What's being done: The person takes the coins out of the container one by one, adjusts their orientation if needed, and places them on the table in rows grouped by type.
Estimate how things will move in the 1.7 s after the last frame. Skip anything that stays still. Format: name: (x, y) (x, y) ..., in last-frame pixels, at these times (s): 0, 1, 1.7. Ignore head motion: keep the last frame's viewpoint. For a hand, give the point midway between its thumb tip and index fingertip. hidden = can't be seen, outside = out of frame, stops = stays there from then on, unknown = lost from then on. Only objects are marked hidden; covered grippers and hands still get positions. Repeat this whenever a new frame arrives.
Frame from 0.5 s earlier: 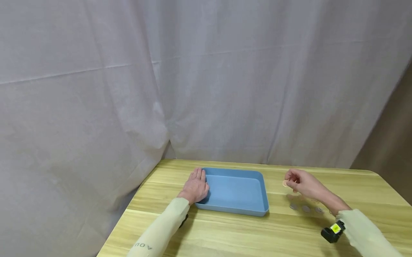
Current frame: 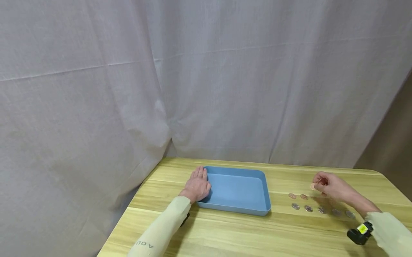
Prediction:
copper coin: (313, 186) (343, 202) (344, 204)
right hand: (318, 184) (348, 198) (349, 201)

